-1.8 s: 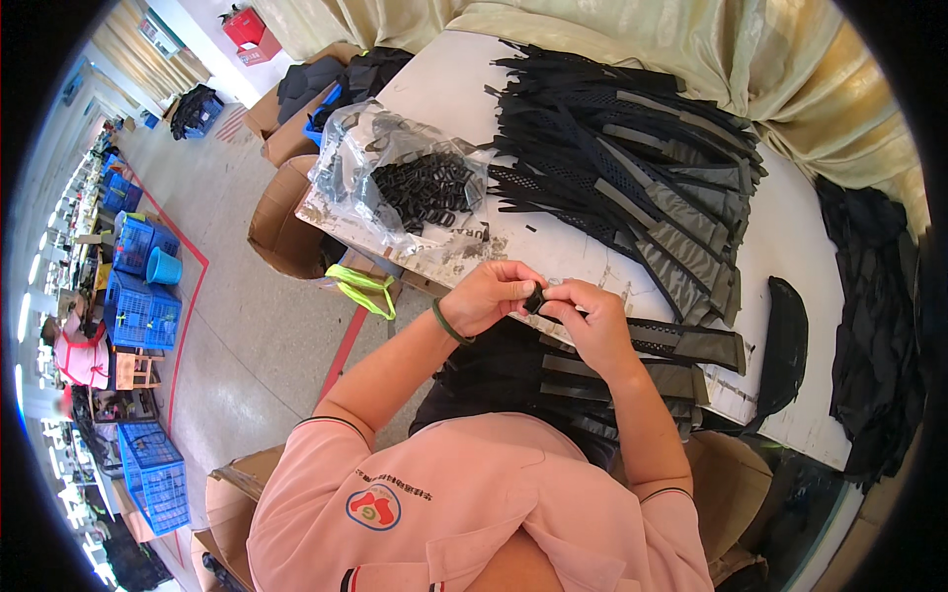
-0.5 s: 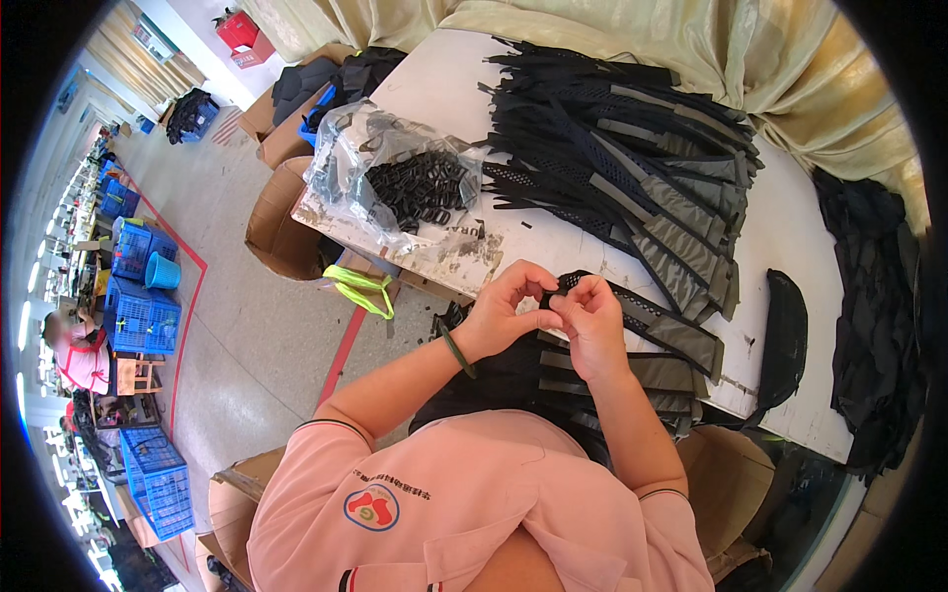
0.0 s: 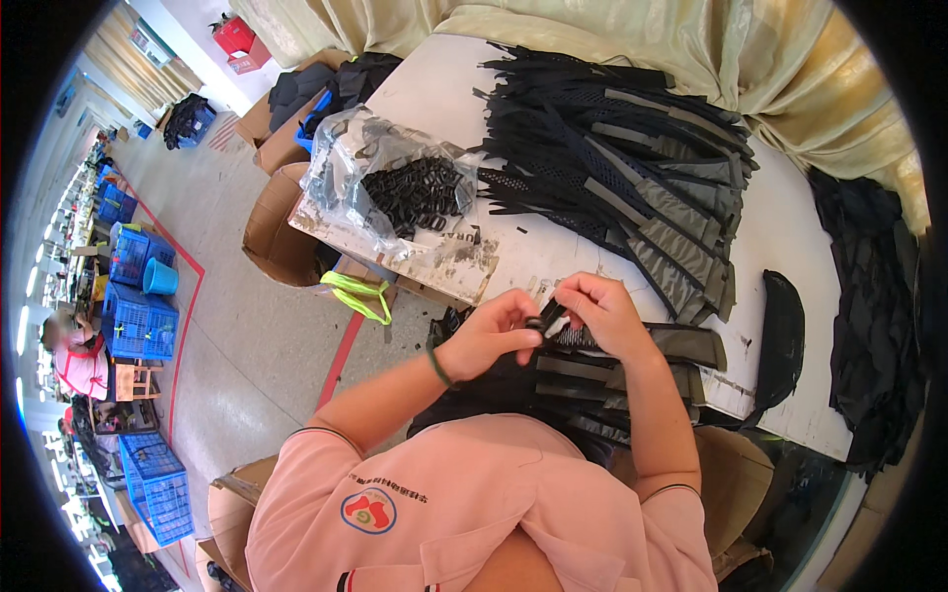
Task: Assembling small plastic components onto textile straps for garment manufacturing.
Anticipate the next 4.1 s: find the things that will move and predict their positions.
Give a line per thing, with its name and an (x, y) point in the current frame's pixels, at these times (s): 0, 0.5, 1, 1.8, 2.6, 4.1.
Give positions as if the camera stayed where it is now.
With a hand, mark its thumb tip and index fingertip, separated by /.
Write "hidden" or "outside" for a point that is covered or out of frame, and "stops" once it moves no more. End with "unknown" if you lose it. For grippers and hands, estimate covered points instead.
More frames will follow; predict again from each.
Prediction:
black mesh strap with grey panel: (630, 340) (594, 351) (594, 351) hidden hidden hidden
black mesh strap with grey panel: hidden (635, 236) (618, 321) (621, 335) (634, 341) (633, 321)
small black plastic buckle: hidden hidden hidden (439, 221) (520, 282) (538, 291)
left hand: (537, 345)/(536, 326) (515, 315)/(521, 310) (518, 238)/(517, 243) (439, 230)/(436, 217) (507, 268)/(521, 280) (534, 278)/(530, 279)
right hand: (562, 297)/(558, 304) (661, 253)/(653, 231) (677, 368)/(679, 346) (519, 287)/(512, 278) (540, 291)/(531, 290) (540, 308)/(551, 294)

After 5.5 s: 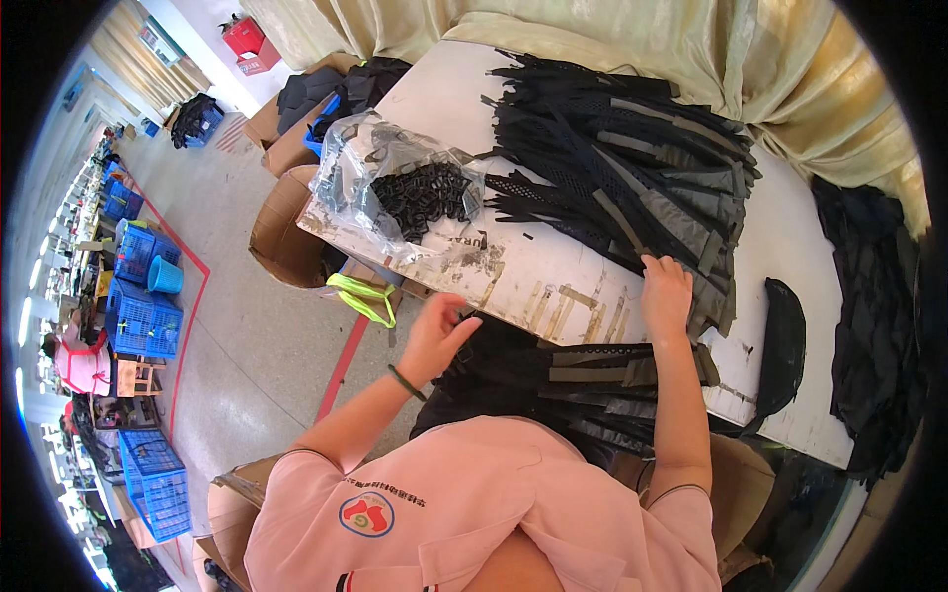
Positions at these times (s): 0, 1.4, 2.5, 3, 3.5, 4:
black mesh strap with grey panel: (630, 244) (628, 338) (644, 345) (638, 340) (634, 331) (631, 324)
small black plastic buckle: hidden (431, 210) (524, 295) (528, 290) (537, 293) (539, 306)
left hand: (476, 322)/(465, 307) (433, 225)/(427, 210) (517, 280)/(526, 288) (512, 279)/(520, 286) (532, 279)/(529, 283) (540, 299)/(537, 289)
right hand: (648, 279)/(648, 259) (523, 302)/(519, 295) (542, 307)/(531, 302) (541, 303)/(539, 291) (539, 312)/(547, 298) (541, 311)/(558, 302)

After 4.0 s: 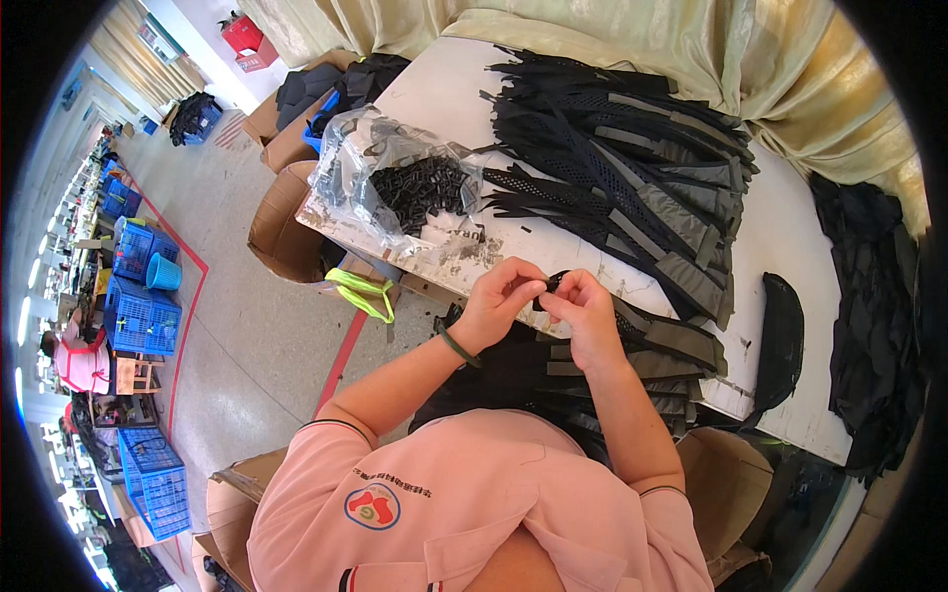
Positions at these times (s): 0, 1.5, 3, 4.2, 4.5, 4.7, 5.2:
black mesh strap with grey panel: (631, 317) (590, 348) hidden hidden hidden hidden hidden
black mesh strap with grey panel: hidden (606, 309) (634, 331) (639, 333) (630, 314) stops
small black plastic buckle: hidden hidden (500, 264) (532, 279) (537, 286) (540, 293) (548, 300)
left hand: (540, 291)/(538, 280) (515, 233)/(530, 236) (489, 252)/(494, 253) (527, 275)/(532, 279) (533, 276)/(530, 275) (536, 285)/(531, 280) (543, 306)/(546, 288)
right hand: (542, 302)/(559, 294) (648, 341)/(636, 328) (531, 284)/(527, 282) (546, 294)/(543, 285) (540, 306)/(550, 291) (541, 306)/(559, 294) (553, 297)/(575, 298)

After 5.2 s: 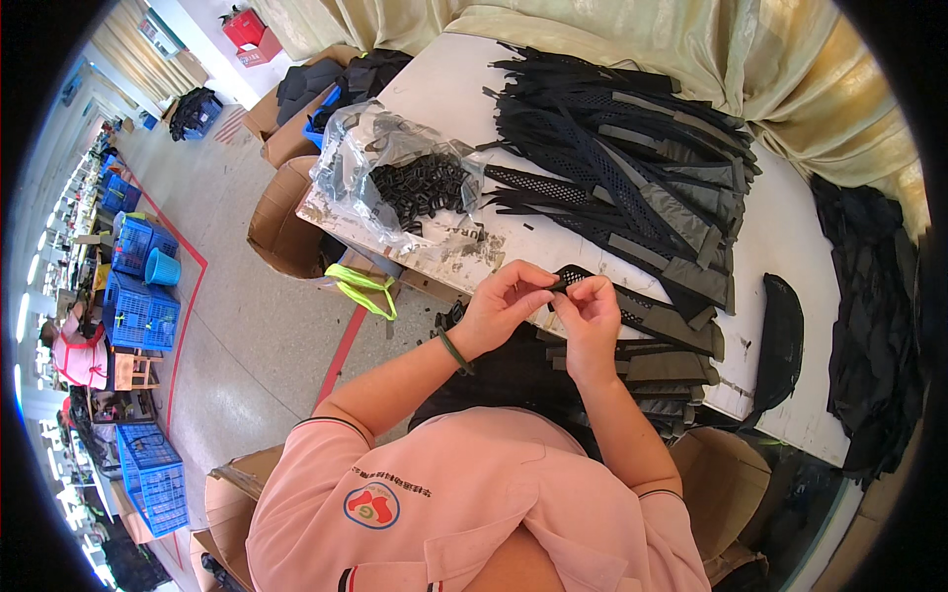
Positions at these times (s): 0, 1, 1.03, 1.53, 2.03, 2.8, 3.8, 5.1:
black mesh strap with grey panel: (634, 308) (597, 340) (592, 347) (589, 371) hidden hidden hidden hidden
black mesh strap with grey panel: hidden hidden hidden (605, 230) (611, 308) (628, 335) (638, 335) (647, 354)
small black plastic buckle: (551, 297) (503, 321) (495, 322) hidden hidden hidden hidden hidden
small black plastic buckle: hidden hidden hidden hidden hidden (422, 203) (503, 264) (532, 286)
left hand: (546, 303)/(549, 286) (500, 320)/(495, 316) (493, 323)/(486, 321) (476, 320)/(461, 316) (521, 262)/(525, 257) (420, 209)/(414, 198) (510, 271)/(516, 256) (527, 297)/(527, 282)
right hand: (556, 295)/(578, 296) (610, 340)/(620, 340) (610, 354)/(621, 354) (616, 248)/(622, 231) (612, 313)/(616, 304) (527, 295)/(523, 285) (534, 300)/(528, 293) (545, 292)/(539, 295)

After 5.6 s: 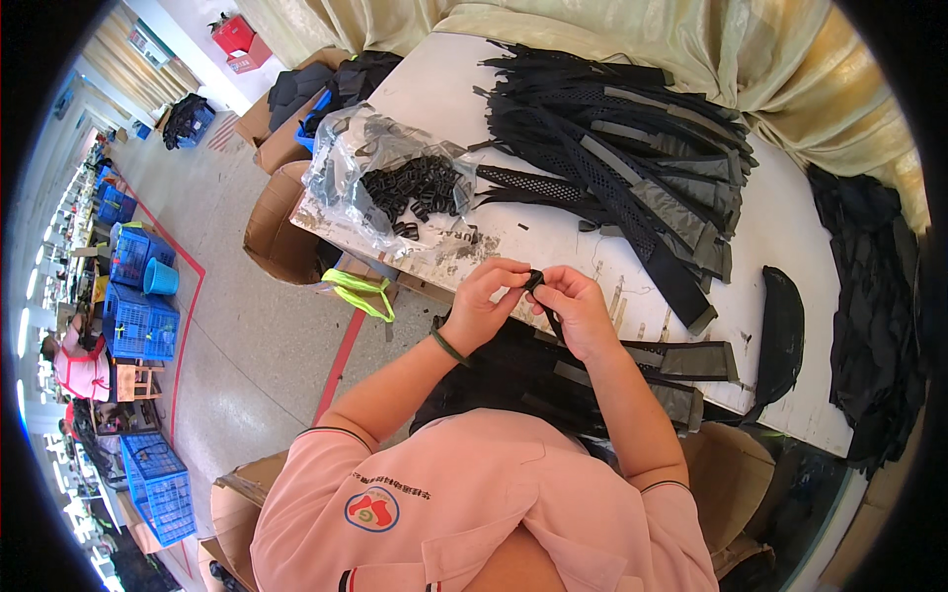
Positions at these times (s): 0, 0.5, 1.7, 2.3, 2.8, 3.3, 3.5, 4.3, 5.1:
black mesh strap with grey panel: (640, 355) (636, 330) (628, 332) (630, 334) (580, 380) stops
black mesh strap with grey panel: (634, 229) (634, 229) (634, 229) (634, 229) (634, 226) (610, 297) (615, 306) (624, 330) (643, 337)
small black plastic buckle: (532, 281) (521, 294) (540, 296) (534, 319) (450, 321) hidden hidden hidden hidden
small black plastic buckle: hidden hidden hidden hidden hidden hidden hidden (418, 218) (516, 282)
left hand: (521, 288)/(524, 282) (509, 283)/(521, 267) (529, 309)/(533, 294) (539, 329)/(542, 313) (461, 333)/(448, 305) (511, 225)/(520, 229) (499, 239)/(498, 241) (411, 235)/(409, 224) (510, 267)/(519, 274)
right hand: (541, 287)/(536, 280) (534, 305)/(526, 283) (534, 307)/(552, 297) (545, 301)/(544, 301) (656, 262)/(666, 239) (656, 327)/(645, 310) (672, 340)/(664, 322) (512, 297)/(507, 291) (538, 292)/(531, 299)

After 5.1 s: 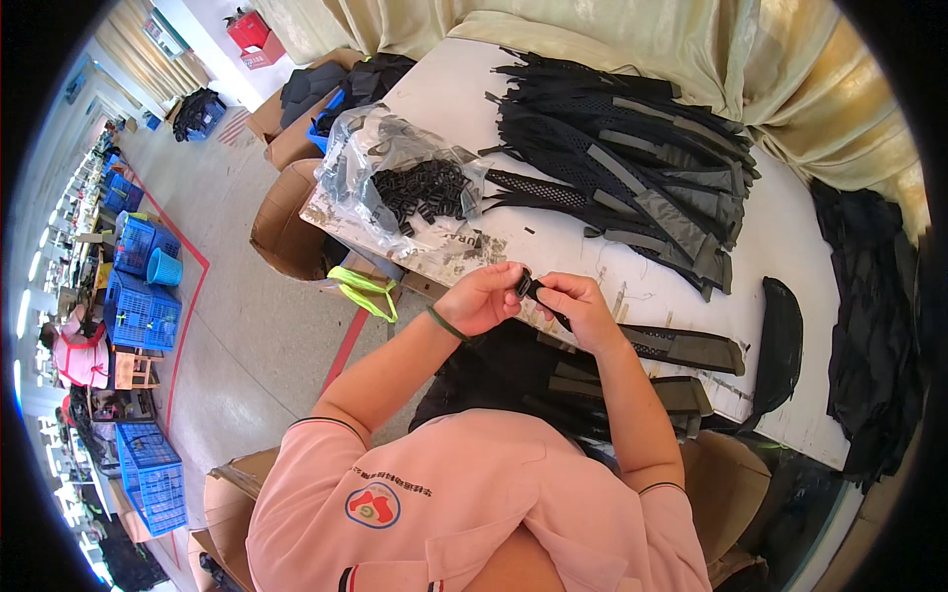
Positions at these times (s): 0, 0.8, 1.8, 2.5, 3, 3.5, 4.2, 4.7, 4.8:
black mesh strap with grey panel: (644, 340) (638, 339) (641, 333) (630, 321) (634, 324) (592, 363) stops
black mesh strap with grey panel: hidden hidden hidden hidden (626, 182) (631, 182) (608, 286) (633, 319) (624, 324)
small black plastic buckle: (523, 283) (527, 285) (529, 284) (542, 292) (546, 303) hidden hidden hidden hidden
left hand: (517, 268)/(526, 276) (523, 271)/(529, 280) (527, 271)/(531, 275) (535, 291)/(530, 286) (543, 318)/(544, 305) (471, 335)/(467, 328) (544, 215)/(542, 224) (535, 268)/(529, 267) (526, 263)/(525, 267)
right hand: (543, 293)/(537, 300) (539, 295)/(535, 292) (543, 299)/(542, 286) (541, 307)/(559, 297) (558, 299)/(555, 292) (660, 236)/(675, 207) (679, 368)/(662, 360) (553, 286)/(557, 248) (534, 281)/(532, 250)

